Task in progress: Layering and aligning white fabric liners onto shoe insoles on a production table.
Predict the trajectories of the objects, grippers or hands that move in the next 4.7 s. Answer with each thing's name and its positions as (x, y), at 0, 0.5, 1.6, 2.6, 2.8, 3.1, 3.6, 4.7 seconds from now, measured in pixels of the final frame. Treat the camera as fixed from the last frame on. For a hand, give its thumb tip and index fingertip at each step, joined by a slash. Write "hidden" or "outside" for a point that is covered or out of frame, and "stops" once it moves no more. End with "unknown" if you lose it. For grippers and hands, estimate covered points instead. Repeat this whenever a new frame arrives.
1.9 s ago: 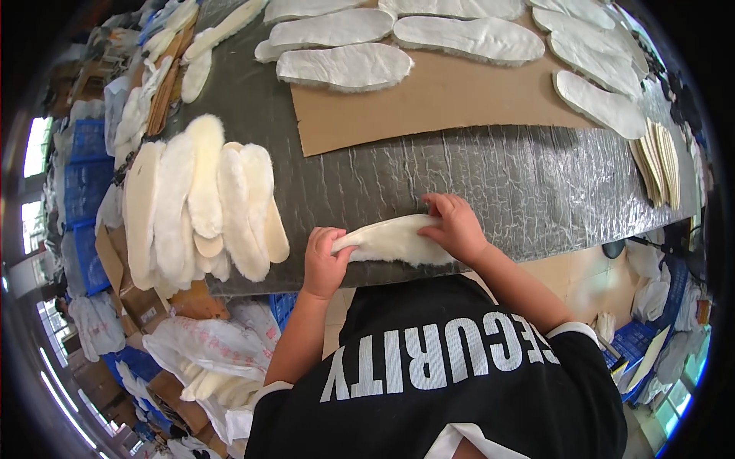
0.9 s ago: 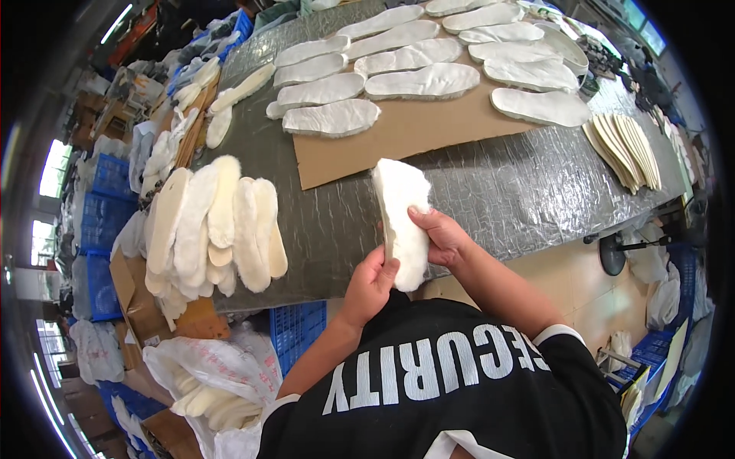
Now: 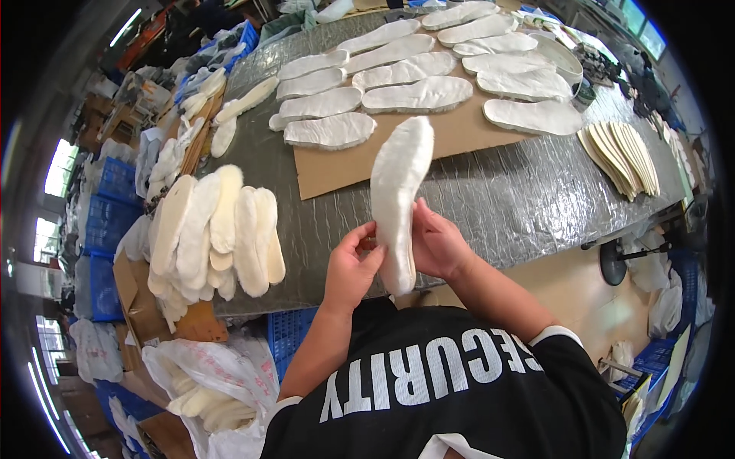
beige insole with white fleece liner: (399, 204) (390, 204) (383, 266) (360, 255) (354, 264) (350, 265) (352, 255) (375, 275)
left hand: (385, 247)/(377, 227) (381, 241)/(383, 236) (412, 276)/(413, 269) (406, 276)/(412, 272) (395, 277)/(394, 276) (387, 276)/(381, 275) (264, 259)/(262, 272) (342, 287)/(348, 276)
right hand: (416, 198)/(379, 199) (390, 225)/(391, 188) (415, 265)/(406, 270) (410, 266)/(412, 268) (406, 265)/(409, 268) (401, 253)/(404, 256) (424, 242)/(430, 240) (414, 289)/(420, 282)

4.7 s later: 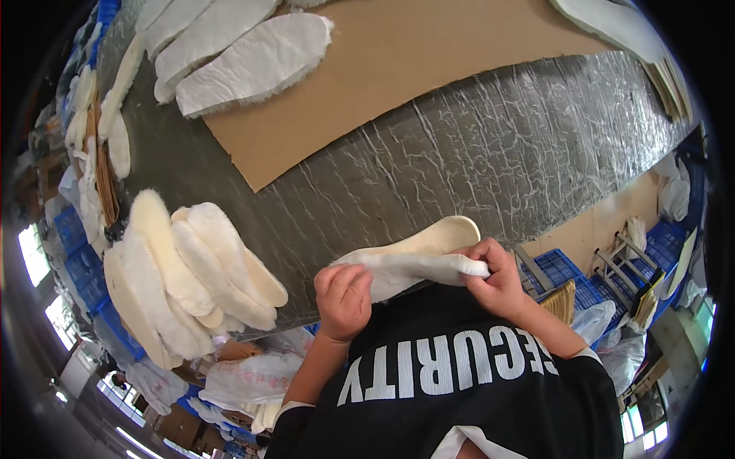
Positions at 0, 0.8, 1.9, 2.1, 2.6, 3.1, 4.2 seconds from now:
beige insole with white fleece liner: (404, 263) (401, 262) (427, 221) (445, 216) (424, 247) (439, 263) (494, 216)
left hand: (364, 284)/(368, 274) (386, 288)/(391, 280) (433, 271)/(418, 258) (424, 241)/(427, 233) (393, 253)/(398, 240) (419, 287)/(408, 282) (444, 210)/(449, 207)
right hand: (461, 276)/(468, 266) (463, 281)/(470, 274) (461, 250)/(438, 179) (476, 186)/(401, 179) (406, 187)/(359, 234) (488, 275)/(446, 229) (474, 234)/(473, 218)

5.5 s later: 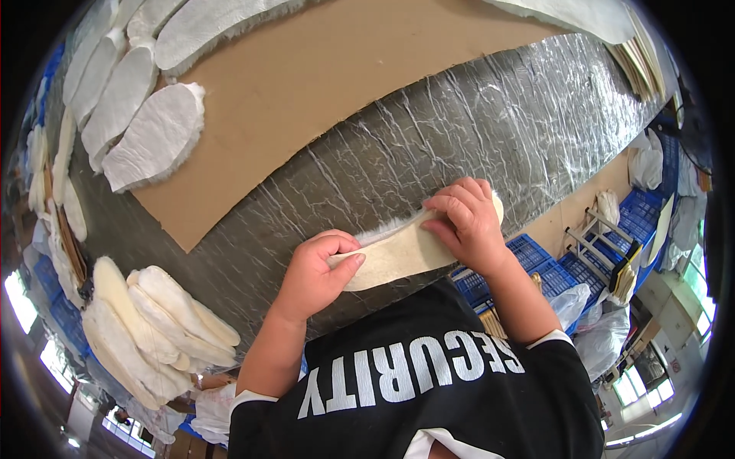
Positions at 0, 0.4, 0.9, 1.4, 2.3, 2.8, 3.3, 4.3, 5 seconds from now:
beige insole with white fleece liner: (408, 246) (405, 245) (402, 240) (403, 239) (396, 237) (406, 241) (415, 251) (422, 294) (413, 297)
left hand: (359, 260)/(354, 257) (359, 257)/(356, 256) (337, 270)/(332, 255) (333, 250)/(327, 243) (324, 257)/(323, 246) (342, 258)/(340, 250) (360, 278)/(358, 275) (382, 339)/(375, 343) (360, 338)/(358, 336)
right hand: (429, 227)/(429, 206) (419, 234)/(421, 212) (395, 256)/(392, 233) (395, 250)/(391, 227) (357, 247)/(341, 227) (371, 272)/(369, 262) (379, 275)/(380, 266) (404, 317)/(386, 292) (393, 331)/(378, 322)

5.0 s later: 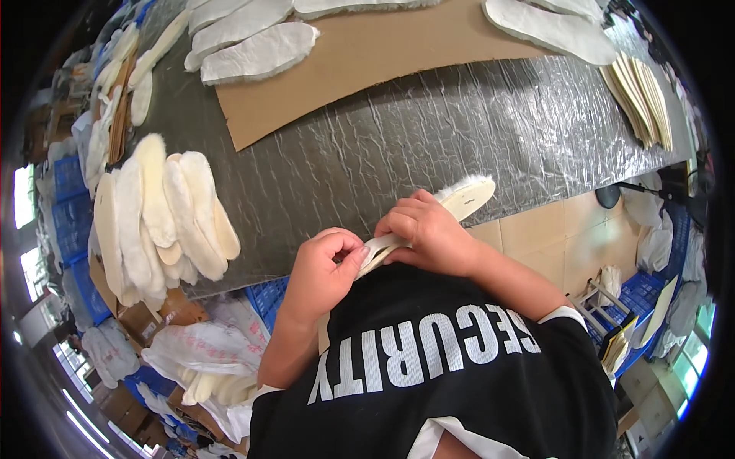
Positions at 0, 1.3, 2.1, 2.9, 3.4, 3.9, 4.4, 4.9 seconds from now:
beige insole with white fleece liner: (419, 224) (426, 217) (423, 244) (445, 260) (443, 280) (394, 274) (376, 273) (373, 281)
left hand: (361, 254)/(360, 252) (358, 251)/(349, 244) (338, 245)/(331, 240) (381, 253)/(366, 228) (377, 256)/(363, 247) (367, 266)/(349, 232) (361, 273)/(348, 245) (355, 287)/(343, 272)
right hand: (392, 261)/(383, 237) (401, 246)/(399, 214) (403, 253)/(403, 227) (396, 248)/(401, 259) (384, 265)/(385, 276) (412, 268)/(413, 259) (419, 259)/(414, 254) (387, 282)/(380, 264)

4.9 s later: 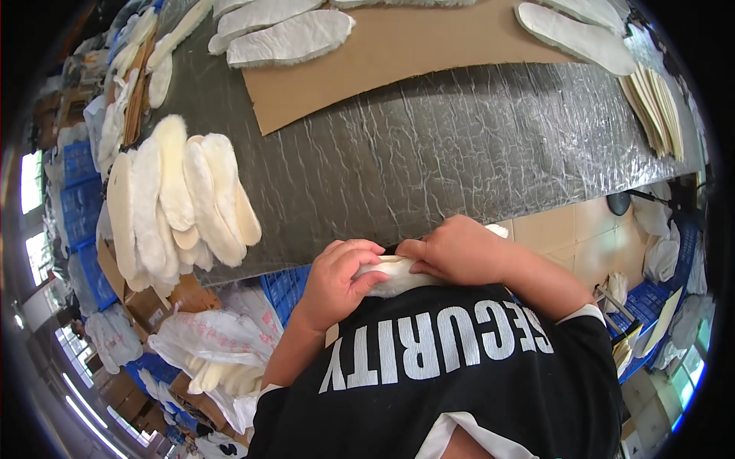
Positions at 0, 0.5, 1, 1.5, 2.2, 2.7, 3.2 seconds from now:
beige insole with white fleece liner: (416, 267) (418, 267) (418, 245) (388, 168) (357, 218) (75, 210) (67, 173)
left hand: (384, 276)/(373, 261) (376, 271)/(370, 269) (371, 242)/(372, 240) (378, 216)/(358, 171) (366, 215)/(351, 192) (130, 203)/(117, 200) (304, 66)/(307, 64)
right hand: (416, 273)/(408, 255) (412, 275)/(410, 261) (391, 251)/(409, 247) (387, 215)/(382, 170) (453, 175)/(459, 138) (427, 199)/(418, 182) outside/(363, 437)

